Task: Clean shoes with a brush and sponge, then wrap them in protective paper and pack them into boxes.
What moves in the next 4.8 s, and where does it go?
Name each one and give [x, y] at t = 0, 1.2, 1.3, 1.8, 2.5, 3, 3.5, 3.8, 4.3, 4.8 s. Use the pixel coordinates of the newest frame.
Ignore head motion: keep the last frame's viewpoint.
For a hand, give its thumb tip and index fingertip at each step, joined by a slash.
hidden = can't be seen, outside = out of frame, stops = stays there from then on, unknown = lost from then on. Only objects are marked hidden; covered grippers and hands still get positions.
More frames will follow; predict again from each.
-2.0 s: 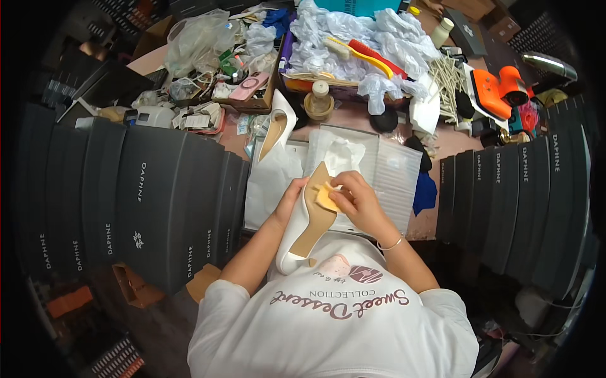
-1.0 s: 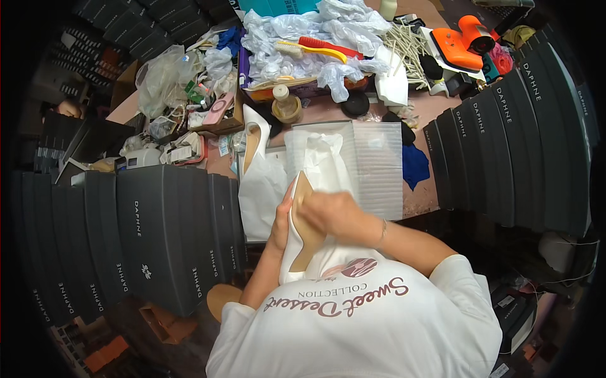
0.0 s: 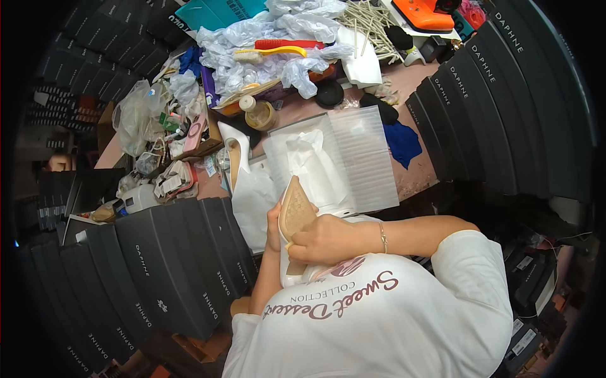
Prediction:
white high-heeled shoe: [294, 225] [309, 154] stops
white high-heeled shoe: [235, 155] [206, 136] [222, 155] [291, 227] [297, 234] [298, 233] [297, 231] [287, 235] [279, 234] [296, 227]
yellowish-white cleaning sponge: hidden [326, 160] [323, 136] [304, 145] [285, 173] [297, 185] [292, 214] [289, 233] [285, 257] [299, 159]
left hand: [274, 203]/[294, 187] [224, 165]/[200, 141] [237, 189]/[227, 161] [272, 191]/[306, 184] [275, 203]/[303, 193] [278, 201]/[310, 189] [276, 200]/[305, 188] [267, 198]/[292, 184] [256, 200]/[283, 192] [272, 193]/[303, 186]
right hand: [299, 243]/[305, 238] [321, 148]/[313, 150] [317, 125]/[311, 126] [289, 155]/[291, 150] [286, 223]/[293, 218] [309, 247]/[318, 241] [285, 208]/[285, 200] [282, 221]/[292, 214] [290, 261]/[290, 254] [305, 165]/[307, 160]

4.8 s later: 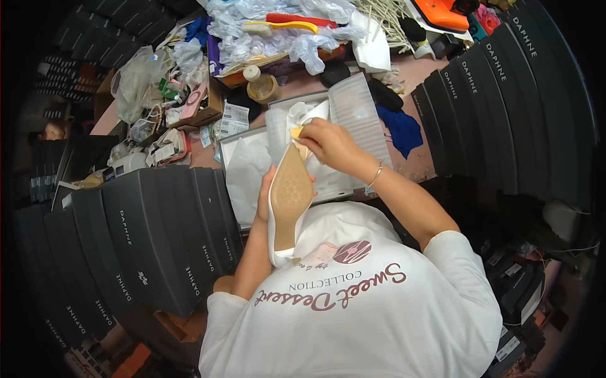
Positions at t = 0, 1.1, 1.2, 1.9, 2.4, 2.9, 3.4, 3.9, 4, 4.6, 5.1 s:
white high-heeled shoe: [289, 202] [253, 172] [257, 170] [273, 161] [307, 162] [331, 163] [346, 166] [346, 208] [341, 209] [332, 222] hidden
yellowish-white cleaning sponge: [298, 135] hidden hidden hidden hidden [354, 98] [353, 112] [351, 139] [340, 151] [343, 197] [315, 229]
translucent ribbed foam sheet: [358, 118] [358, 118] [358, 118] [358, 118] [358, 118] [346, 130] [353, 131] stops
left hand: [267, 165]/[300, 161] [213, 140]/[241, 120] [214, 139]/[242, 118] [230, 126]/[269, 100] [298, 185]/[279, 157] [307, 184]/[315, 160] [317, 179]/[332, 159] [334, 203]/[344, 189] [333, 198]/[338, 187] [334, 214]/[339, 197] [331, 236]/[340, 223]
right hand: [305, 140]/[307, 135] [267, 376]/[263, 366] [270, 375]/[267, 365] [302, 205]/[297, 166] [310, 197]/[298, 187] [339, 132]/[336, 130] [348, 114]/[341, 107] [356, 132]/[347, 123] [350, 148]/[351, 148] [350, 207]/[349, 192] [336, 238]/[325, 232]

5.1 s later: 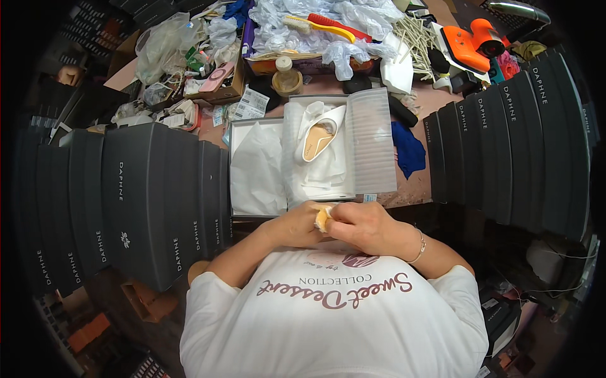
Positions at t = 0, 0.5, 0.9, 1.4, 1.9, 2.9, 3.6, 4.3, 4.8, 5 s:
white high-heeled shoe: [322, 135] [322, 135] [322, 135] [322, 135] [322, 135] [319, 136] [343, 222] [325, 209] [338, 190] [290, 152]
white high-heeled shoe: hidden hidden hidden hidden [349, 211] [263, 161] stops
yellowish-white cleaning sponge: [324, 219] [322, 219] [318, 216] [329, 219] [375, 172] [398, 168] [358, 193] [317, 215] [375, 127] [397, 103]
left hand: [330, 235]/[341, 223] [335, 236]/[342, 222] [335, 236]/[342, 224] [336, 230]/[348, 215] [322, 214]/[338, 192] [305, 159]/[304, 154] [316, 223]/[320, 200] [327, 219]/[320, 215] [295, 184]/[298, 195] [262, 165]/[267, 174]
right hand: [338, 235]/[329, 226] [333, 237]/[330, 226] [328, 235]/[329, 225] [342, 231]/[344, 223] [370, 171]/[376, 168] [392, 161]/[393, 161] [349, 187]/[352, 193] [331, 232]/[328, 224] [380, 136]/[383, 133] [398, 107]/[400, 106]

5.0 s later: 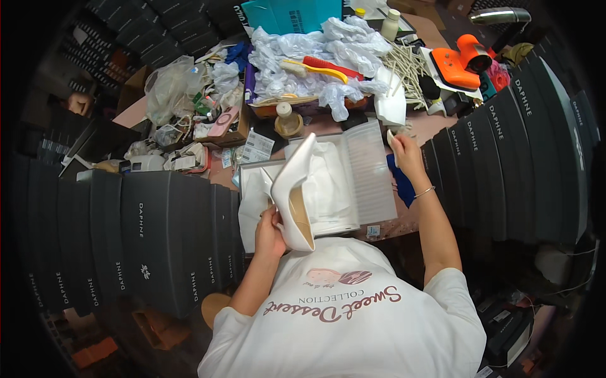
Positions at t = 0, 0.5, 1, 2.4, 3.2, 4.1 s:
white high-heeled shoe: [294, 194] [394, 188] [404, 203] [337, 178] [339, 172] [284, 186]
white protective paper bag: [327, 184] [327, 184] [323, 169] [336, 186] [338, 161] [287, 189]
left hand: [269, 207]/[274, 215] [324, 215]/[319, 201] [313, 195]/[314, 194] [355, 249]/[364, 239] [325, 205]/[323, 185] [274, 185]/[293, 176]
right hand: [392, 141]/[394, 140] [395, 214]/[393, 192] [431, 216]/[404, 202] [318, 193]/[317, 175] [336, 180]/[341, 158] [348, 237]/[349, 224]

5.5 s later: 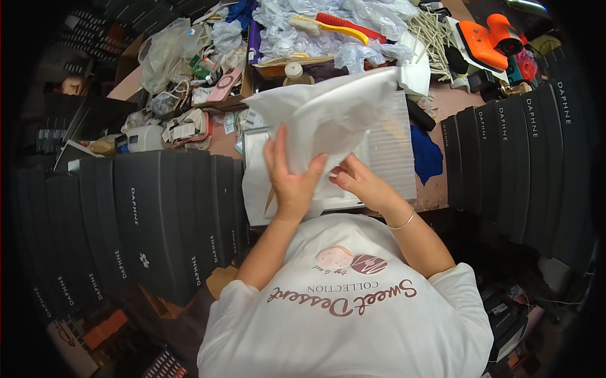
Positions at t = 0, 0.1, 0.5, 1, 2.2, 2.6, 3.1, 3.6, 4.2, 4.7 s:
white high-heeled shoe: [331, 123] [355, 119] [323, 152] hidden hidden hidden hidden hidden hidden hidden
white high-heeled shoe: [270, 197] [270, 197] [276, 167] [318, 171] [326, 197] [303, 196] [326, 195] [294, 192] [301, 182] [343, 142]
white protective paper bag: [327, 118] [347, 117] [319, 155] [308, 149] stops
white protective paper bag: [258, 184] [258, 184] [258, 184] [258, 184] [259, 133] [274, 167] [280, 162] [281, 123] [287, 97] [340, 132]
left hand: [325, 158]/[281, 126] [349, 175]/[318, 138] [281, 192]/[275, 185] [268, 186]/[280, 177] [257, 151]/[252, 157] [275, 216]/[261, 198] [299, 186]/[299, 171] [271, 174]/[286, 158] [262, 160]/[257, 140] [344, 209]/[370, 194]
right hand: [333, 173]/[328, 149] [339, 162]/[342, 135] [324, 181]/[335, 150] [333, 175]/[330, 144] [394, 220]/[345, 195] [325, 183]/[309, 190] [356, 170]/[327, 184] [325, 260]/[305, 199] [321, 226]/[314, 192] [345, 176]/[342, 159]

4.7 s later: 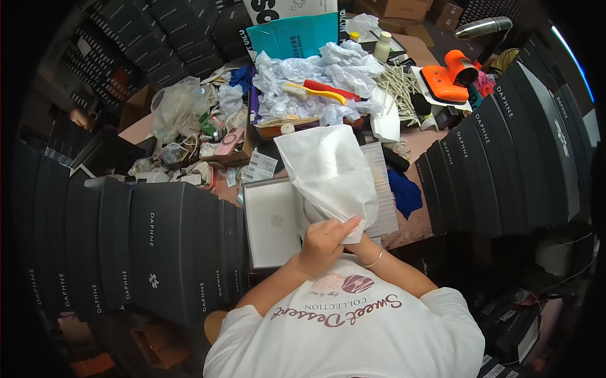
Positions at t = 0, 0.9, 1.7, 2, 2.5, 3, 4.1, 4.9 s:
white high-heeled shoe: hidden hidden [396, 216] [396, 216] [396, 216] [396, 215] [329, 196] [327, 200]
white high-heeled shoe: [331, 184] [324, 227] [324, 210] [318, 201] hidden hidden hidden hidden
white protective paper bag: [304, 190] [304, 190] [304, 190] [304, 190] [304, 190] [400, 212] [323, 191] [322, 198]
white protective paper bag: [329, 178] [325, 227] [324, 210] [318, 201] hidden hidden hidden hidden
translucent ribbed foam sheet: [381, 187] [381, 187] [355, 183] [303, 211] [344, 202] [355, 192] [360, 191] [326, 205]
left hand: [336, 235]/[356, 218] [292, 218]/[288, 182] [305, 254]/[307, 258] [322, 257]/[318, 249] [321, 253]/[328, 227] [329, 206]/[326, 189] [336, 218]/[330, 206] [299, 248]/[296, 245]
right hand: [335, 215]/[332, 202] [341, 198]/[322, 200] [337, 223]/[344, 195] [324, 226]/[330, 215] [333, 231]/[331, 216] [390, 239]/[398, 227] [349, 210]/[343, 210] [329, 260]/[329, 249]

